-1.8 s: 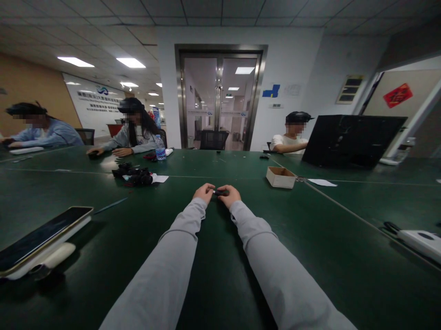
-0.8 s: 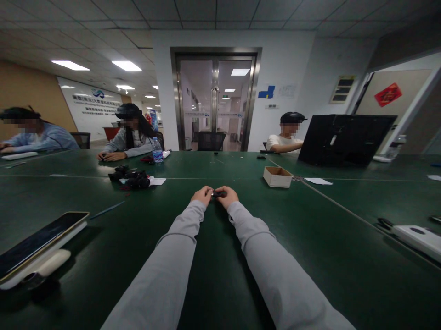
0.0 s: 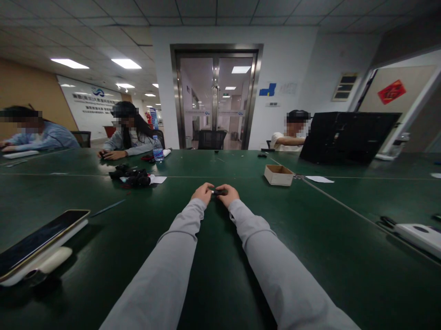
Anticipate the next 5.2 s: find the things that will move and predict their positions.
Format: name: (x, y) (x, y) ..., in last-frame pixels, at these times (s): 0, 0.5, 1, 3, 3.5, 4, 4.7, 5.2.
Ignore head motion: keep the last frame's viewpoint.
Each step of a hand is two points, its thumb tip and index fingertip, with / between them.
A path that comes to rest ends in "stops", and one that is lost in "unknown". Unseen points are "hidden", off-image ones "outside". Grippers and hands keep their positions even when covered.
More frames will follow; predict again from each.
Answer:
small dark glossy plastic part: (34, 278) (34, 278) (34, 278) (117, 240) (212, 198) (214, 191) stops
left hand: (210, 190)/(213, 188) (209, 191)/(213, 188) (212, 190)/(213, 188) (123, 237)/(118, 238) (215, 198)/(214, 194) (217, 190)/(214, 187) (218, 188)/(215, 186) (215, 188)/(214, 187)

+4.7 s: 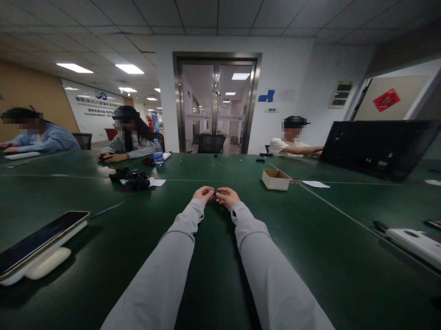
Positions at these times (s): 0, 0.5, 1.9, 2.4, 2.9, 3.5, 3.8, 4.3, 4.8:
left hand: (215, 192)/(213, 190) (212, 191)/(211, 191) (210, 187)/(208, 198) (210, 188)/(209, 198) (212, 193)/(211, 192) (211, 189)/(210, 195) (210, 187)/(209, 195) (209, 185)/(207, 199) (214, 191)/(212, 195)

